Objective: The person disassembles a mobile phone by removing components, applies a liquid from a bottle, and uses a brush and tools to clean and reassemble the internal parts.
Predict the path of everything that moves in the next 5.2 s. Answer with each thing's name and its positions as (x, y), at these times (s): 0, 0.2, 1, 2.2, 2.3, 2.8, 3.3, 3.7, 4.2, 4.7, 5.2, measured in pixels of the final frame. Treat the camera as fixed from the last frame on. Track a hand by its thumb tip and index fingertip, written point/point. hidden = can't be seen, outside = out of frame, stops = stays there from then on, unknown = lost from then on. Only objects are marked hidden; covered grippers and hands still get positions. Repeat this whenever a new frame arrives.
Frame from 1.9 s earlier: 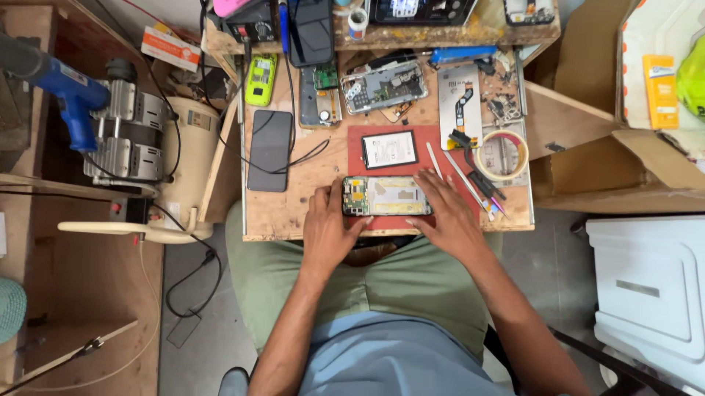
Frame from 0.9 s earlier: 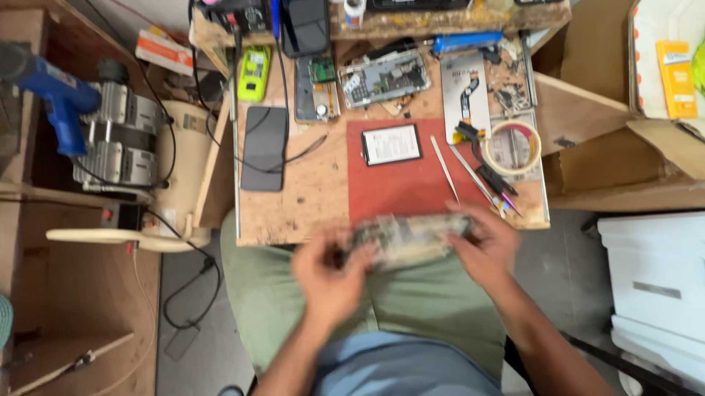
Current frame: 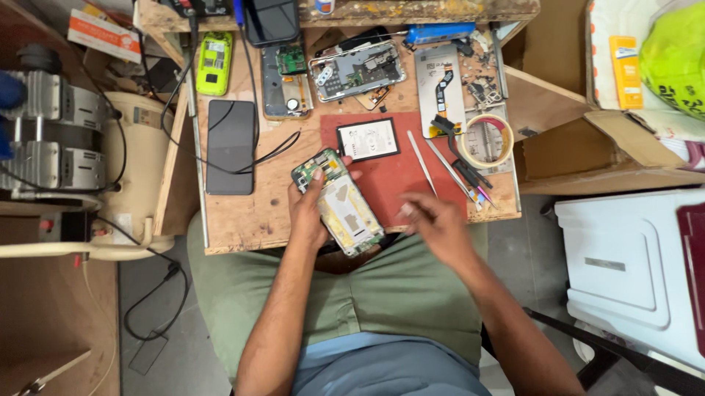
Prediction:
opened phone chassis with circuit board: (338, 202) (337, 206) (341, 213) (342, 210) (343, 209) (346, 207) (346, 205) (344, 202) (345, 204) (363, 225) (365, 223)
black cleaning brush: (454, 145) (453, 145) (389, 170) (438, 220) (430, 213) (403, 237) (399, 245) (377, 261) (365, 284) (416, 234) (414, 224)
left hand: (320, 170)/(333, 155) (321, 172)/(333, 158) (332, 180)/(344, 171) (331, 176)/(342, 167) (331, 177)/(342, 167) (333, 176)/(341, 165) (335, 175)/(338, 163) (333, 175)/(337, 165) (332, 174)/(338, 162) (329, 194)/(344, 170) (333, 194)/(355, 180)
right hand: (407, 210)/(401, 199) (459, 166)/(464, 153) (398, 183)/(392, 171) (436, 224)/(433, 209) (429, 219)/(426, 197) (410, 247)/(402, 225) (406, 261)/(393, 239) (396, 270)/(383, 249) (390, 284)/(383, 277) (401, 238)/(406, 224) (398, 231)/(400, 217)

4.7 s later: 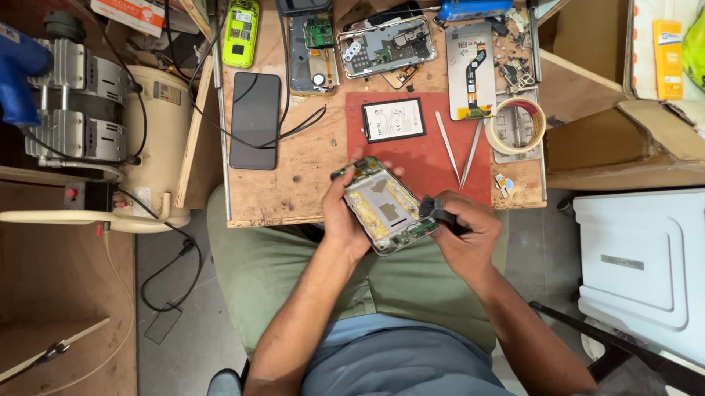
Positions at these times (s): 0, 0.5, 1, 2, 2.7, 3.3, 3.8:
opened phone chassis with circuit board: (383, 206) (386, 204) (356, 202) (327, 205) (322, 202) (319, 203) (317, 209)
black cleaning brush: (444, 217) (442, 207) (414, 238) (401, 247) (406, 258) (392, 338) (389, 261)
left hand: (350, 171)/(366, 148) (354, 172)/(378, 159) (307, 168)/(325, 158) (270, 177)/(284, 151) (269, 175)/(280, 153) (265, 182)/(272, 155) (263, 188)/(268, 160)
right hand: (425, 221)/(431, 206) (421, 214)/(424, 199) (423, 251)/(417, 227) (420, 265)/(407, 240) (419, 276)/(398, 254) (413, 308)/(384, 291) (424, 267)/(400, 238)

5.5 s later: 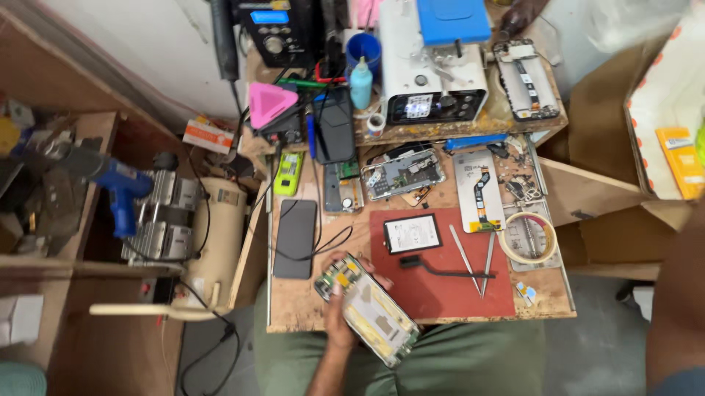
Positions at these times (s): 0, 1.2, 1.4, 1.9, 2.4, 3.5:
opened phone chassis with circuit board: (367, 310) (192, 349) (196, 346) (222, 312) (275, 278) (216, 344)
clear spray bottle: hidden outside outside outside (345, 394) outside
left hand: (334, 287)/(339, 254) (142, 346)/(147, 283) (148, 342)/(152, 280) (150, 303)/(167, 261) (217, 263)/(237, 247) (157, 350)/(169, 287)

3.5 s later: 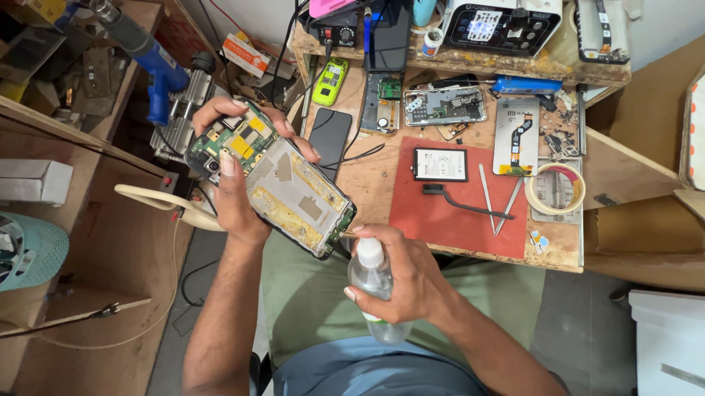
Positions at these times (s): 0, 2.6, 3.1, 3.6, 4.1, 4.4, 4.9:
opened phone chassis with circuit board: (274, 180) (332, 201) (318, 190) (319, 182) (306, 189) (311, 189) (314, 192)
black cleaning brush: (464, 206) (464, 206) (465, 222) (416, 235) (383, 244) (406, 225) (431, 223)
left hand: (229, 158)/(239, 118) (306, 185)/(298, 159) (266, 171)/(274, 140) (275, 162)/(276, 130) (269, 167)/(275, 136) (277, 172)/(287, 136) (273, 176)/(291, 138)
right hand: (353, 290)/(365, 231) (643, 7)/outside (470, 238)/(474, 218) (425, 251)/(418, 225) (423, 266)/(391, 239) (436, 252)/(401, 226) (445, 251)/(423, 227)

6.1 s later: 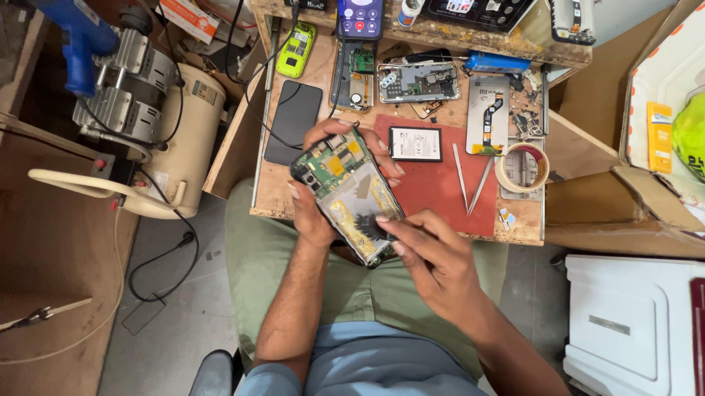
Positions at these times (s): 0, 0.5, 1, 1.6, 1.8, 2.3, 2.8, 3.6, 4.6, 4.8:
opened phone chassis with circuit board: (350, 195) (351, 196) (364, 191) (381, 193) (371, 191) (376, 198) (381, 200) (393, 200) stops
black cleaning brush: (380, 230) (382, 253) (383, 231) (391, 224) (401, 249) (401, 218) (392, 239) (433, 178) (427, 187) (426, 195)
left hand: (289, 188)/(343, 128) (286, 189)/(339, 130) (302, 189)/(357, 130) (333, 189)/(381, 137) (315, 181)/(366, 130) (329, 179)/(384, 135) (338, 179)/(394, 137) (348, 194)/(390, 141) (362, 202)/(380, 142) (355, 206)/(376, 146)
right hand: (397, 244)/(385, 219) (401, 266)/(374, 239) (407, 255)/(377, 224) (416, 248)/(383, 216) (439, 274)/(393, 239) (435, 257)/(390, 220) (422, 271)/(379, 234) (442, 224)/(414, 187) (423, 221)/(413, 186) (420, 230)/(412, 194)

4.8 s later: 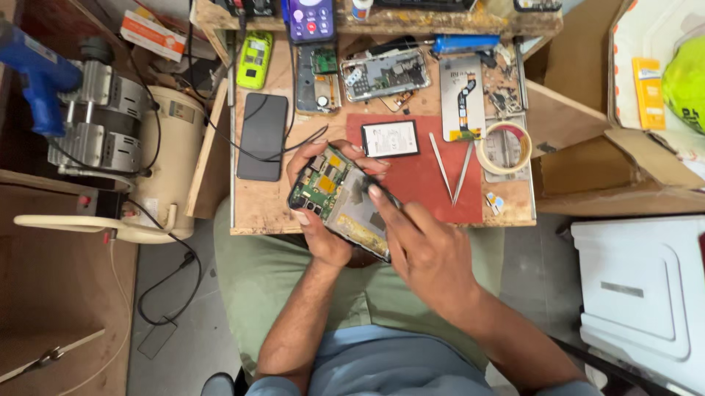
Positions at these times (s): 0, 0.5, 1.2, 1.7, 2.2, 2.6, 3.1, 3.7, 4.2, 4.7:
opened phone chassis with circuit board: (343, 204) (339, 195) (317, 197) (317, 196) (324, 195) (330, 195) (341, 191) (338, 192) (341, 192) (348, 196)
black cleaning brush: (371, 192) (367, 181) (377, 223) (393, 203) (375, 217) (373, 224) (372, 197) (352, 208) (359, 207) (350, 230)
left hand: (301, 215)/(322, 144) (304, 214)/(316, 138) (258, 222)/(281, 151) (257, 231)/(269, 159) (259, 210)/(285, 142) (265, 208)/(301, 126) (279, 203)/(326, 117) (280, 201)/(327, 116) (282, 202)/(328, 121) (287, 202)/(333, 115)
right hand: (389, 222)/(371, 187) (385, 215)/(365, 175) (407, 246)/(374, 214) (410, 233)/(390, 209) (392, 236)/(372, 207) (394, 247)/(368, 227) (385, 228)/(369, 199) (373, 231)/(357, 203) (378, 225)/(364, 195) (381, 242)/(362, 215)

